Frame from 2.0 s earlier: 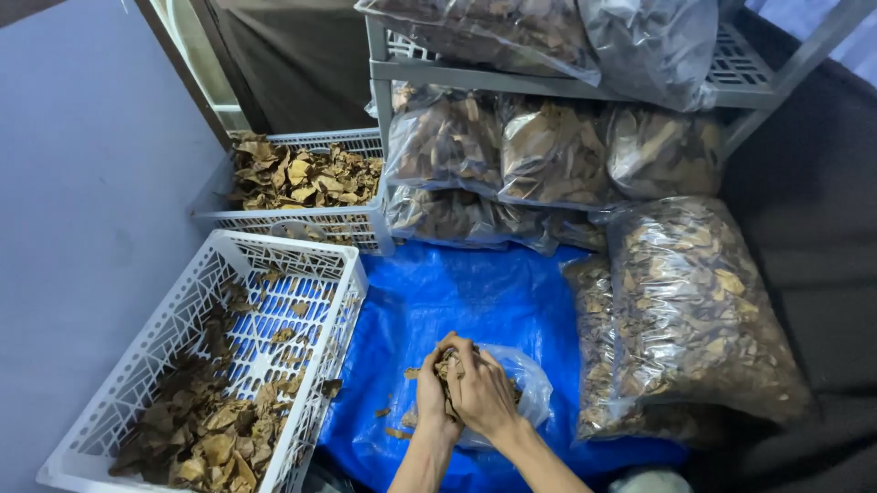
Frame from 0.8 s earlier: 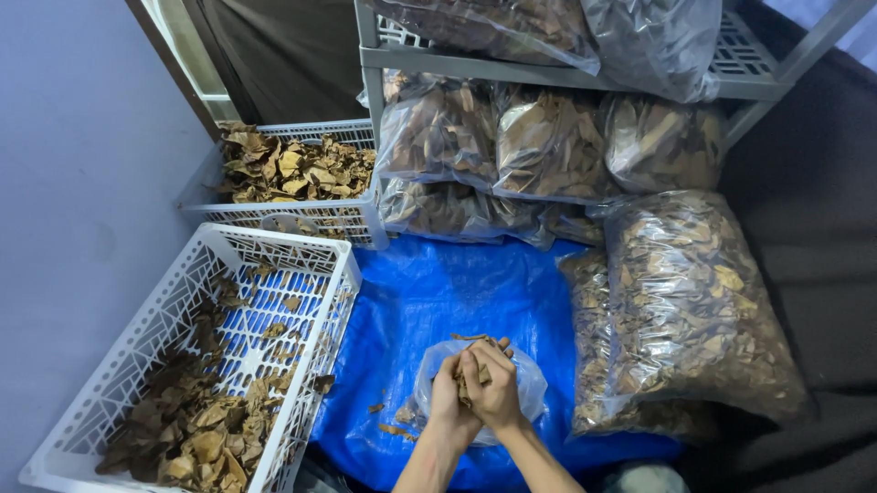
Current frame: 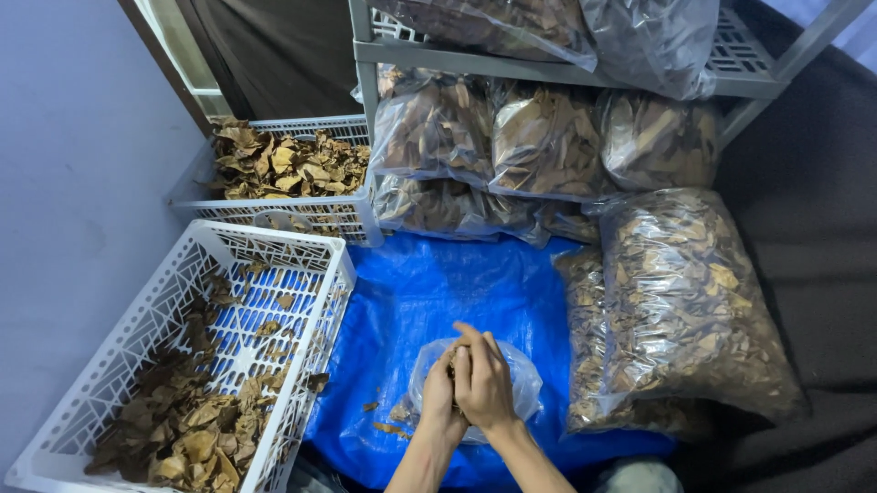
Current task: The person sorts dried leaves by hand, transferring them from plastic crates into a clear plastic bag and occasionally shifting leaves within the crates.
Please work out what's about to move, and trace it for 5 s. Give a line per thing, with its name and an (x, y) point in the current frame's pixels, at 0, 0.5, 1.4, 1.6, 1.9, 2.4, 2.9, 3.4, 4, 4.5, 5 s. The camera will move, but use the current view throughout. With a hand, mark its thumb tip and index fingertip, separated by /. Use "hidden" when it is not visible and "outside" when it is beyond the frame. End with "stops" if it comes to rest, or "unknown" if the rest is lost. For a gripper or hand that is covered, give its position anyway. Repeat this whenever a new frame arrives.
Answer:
small clear plastic bag: (491, 389) (491, 389) (491, 389) (491, 389) (470, 394) (475, 391) (482, 394) (475, 391) (481, 389) stops
handful of dried leaves: (458, 373) (449, 375) (458, 387) (463, 394) hidden hidden hidden hidden hidden hidden hidden
left hand: (455, 349)/(472, 345) (436, 368)/(415, 340) (445, 378)/(435, 343) (413, 352)/(455, 337) (434, 363)/(417, 341) (426, 388)/(429, 354) (425, 395)/(434, 362) (424, 376)/(422, 354) (427, 369)/(429, 353) (379, 351)/(377, 331) (216, 466)/(205, 395)
right hand: (464, 351)/(457, 328) (452, 362)/(434, 338) (447, 370)/(435, 348) (441, 375)/(442, 372) (466, 346)/(480, 371) (453, 400)/(432, 373) (467, 424)/(437, 407) (455, 414)/(427, 398) (474, 399)/(431, 395) (468, 393)/(450, 391) (248, 400)/(224, 371)

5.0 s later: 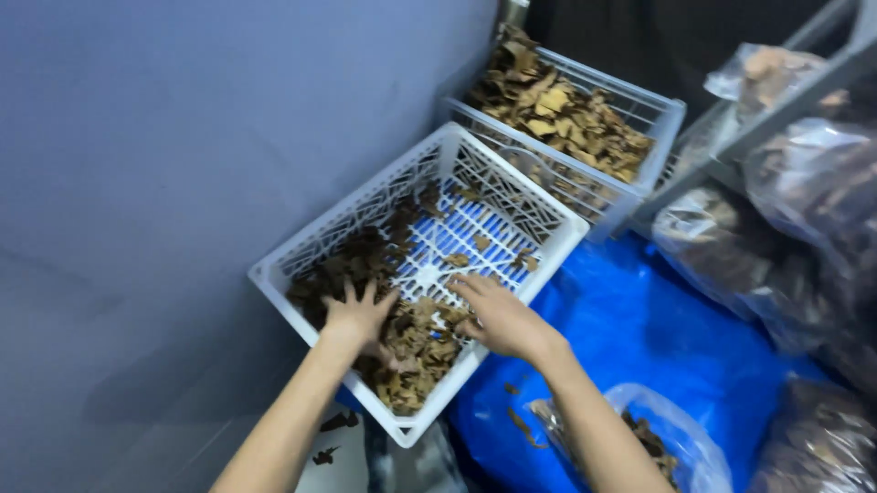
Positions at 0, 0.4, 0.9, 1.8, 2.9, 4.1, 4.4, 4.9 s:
small clear plastic bag: (651, 445) (651, 445) (651, 445) (651, 445) (651, 445) (633, 452) (640, 449) (619, 446)
handful of dried leaves: hidden (391, 335) (415, 304) (666, 410) (696, 459) hidden hidden hidden
left hand: (385, 358)/(397, 289) (376, 346)/(389, 268) (369, 333)/(393, 279) (650, 370)/(676, 370) (676, 406)/(682, 426) (655, 424)/(636, 370) (619, 420)/(622, 388) (622, 422)/(626, 395)
right hand: (460, 332)/(447, 290) (403, 345)/(378, 307) (443, 299)/(422, 291) (693, 438)/(672, 384) (760, 466)/(714, 436) (681, 417)/(685, 468) (650, 438)/(639, 429) (597, 464)/(571, 421)

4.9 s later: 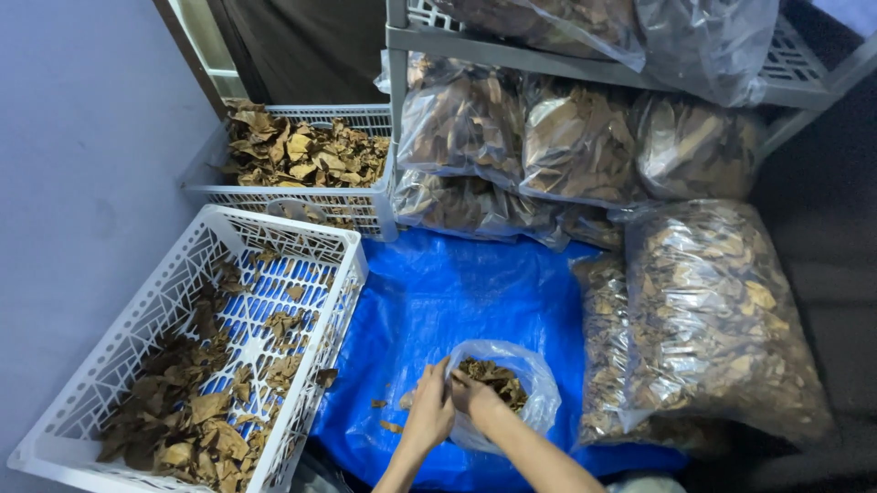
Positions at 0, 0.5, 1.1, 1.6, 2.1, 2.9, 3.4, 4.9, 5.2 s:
handful of dried leaves: hidden hidden hidden hidden hidden (172, 379) (239, 333) (476, 375) (465, 368)
left hand: (448, 378)/(449, 354) (440, 376)/(439, 352) (443, 383)/(446, 356) (309, 368)/(312, 349) (179, 422)/(153, 399) (156, 416)/(161, 404) (150, 393)/(150, 393) (463, 346)/(485, 329) (448, 338)/(477, 323)
right hand: (481, 420)/(450, 397) (465, 404)/(447, 368) (491, 418)/(452, 383) (466, 377)/(465, 377) (247, 395)/(225, 377) (214, 377)/(193, 369) (248, 337)/(245, 332) (480, 344)/(479, 345) (472, 346)/(454, 340)

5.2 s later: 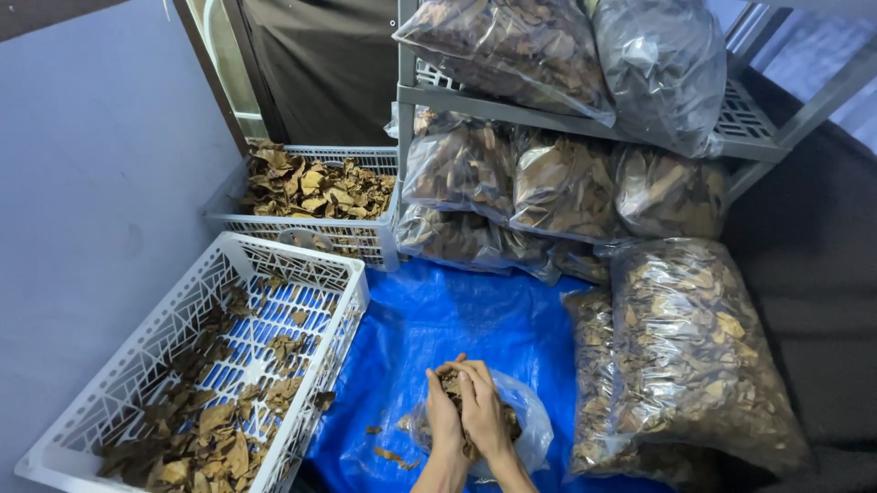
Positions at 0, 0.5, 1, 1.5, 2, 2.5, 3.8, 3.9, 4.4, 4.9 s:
handful of dried leaves: (455, 392) (471, 398) (489, 410) (487, 397) (470, 396) (470, 400) hidden hidden hidden hidden
left hand: (439, 360)/(467, 348) (443, 368)/(480, 359) (440, 376)/(469, 367) (471, 377)/(476, 356) (460, 373)/(479, 370) (465, 374)/(481, 388) (447, 395)/(448, 387) (446, 401)/(455, 398) (436, 398)/(438, 379) (470, 416)/(477, 392)
right hand: (462, 370)/(445, 365) (476, 363)/(476, 388) (501, 363)/(505, 397) (478, 381)/(476, 393) (469, 393)/(458, 381) (468, 396)/(462, 363) (451, 440)/(438, 408) (453, 453)/(438, 435) (467, 448)/(434, 419) (515, 408)/(521, 381)

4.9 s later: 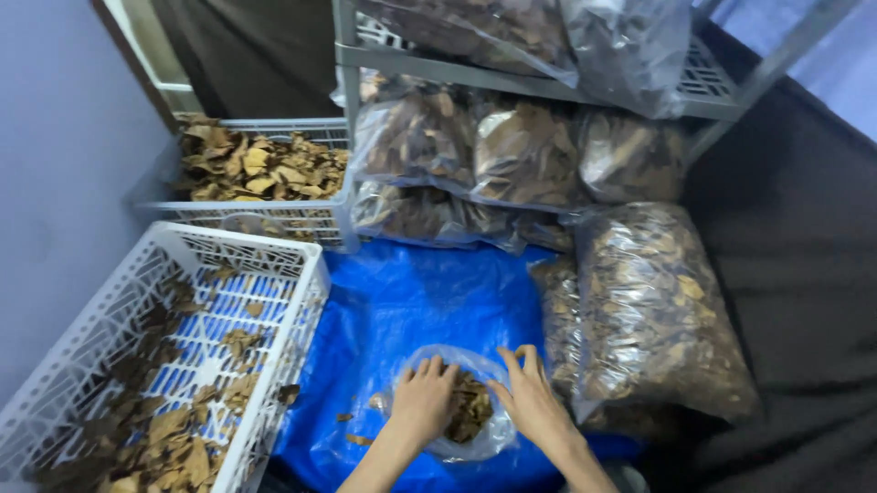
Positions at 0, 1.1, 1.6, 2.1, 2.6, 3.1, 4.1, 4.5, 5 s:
small clear plastic bag: (452, 405) (445, 397) (461, 388) stops
handful of dried leaves: hidden hidden hidden (138, 466) (193, 425) (238, 363) (420, 384) (440, 387) (436, 396)
left hand: (444, 394)/(450, 369) (436, 415)/(455, 390) (110, 450)/(107, 435) (113, 464)/(101, 434) (93, 462)/(104, 442) (187, 352)/(196, 337) (404, 361)/(417, 373) (429, 357)/(434, 376) (420, 365)/(460, 344)
right hand: (488, 383)/(493, 355) (479, 372)/(498, 337) (249, 401)/(228, 376) outside/(122, 468) (238, 409)/(222, 406) (255, 368)/(244, 362) (412, 386)/(405, 342) (439, 393)/(431, 348) (432, 405)/(414, 363)

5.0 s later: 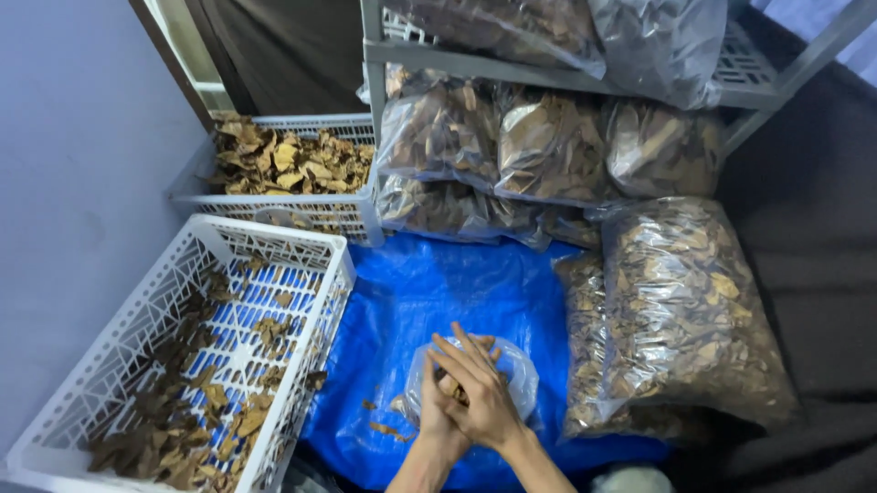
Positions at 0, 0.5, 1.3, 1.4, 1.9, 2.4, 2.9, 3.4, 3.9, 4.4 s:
small clear plastic bag: (480, 386) (471, 399) (479, 405) (477, 399) (474, 400) (462, 383) stops
handful of dried leaves: hidden hidden hidden hidden hidden hidden hidden (246, 431) (238, 367) (246, 348)
left hand: (437, 357)/(478, 338) (423, 364)/(422, 349) (415, 396)/(425, 375) (412, 393)/(421, 373) (417, 392)/(412, 369) (219, 407)/(217, 384) (217, 461)/(204, 405) (208, 436)/(205, 411) (183, 436)/(184, 385) (225, 348)/(200, 314)
right hand: (448, 395)/(431, 354) (479, 339)/(490, 369) (439, 422)/(429, 419) (449, 426)/(420, 408) (446, 422)/(426, 412) (393, 374)/(392, 375) (231, 422)/(249, 375) (265, 429)/(243, 429) (254, 372)/(219, 358) (285, 346)/(258, 333)

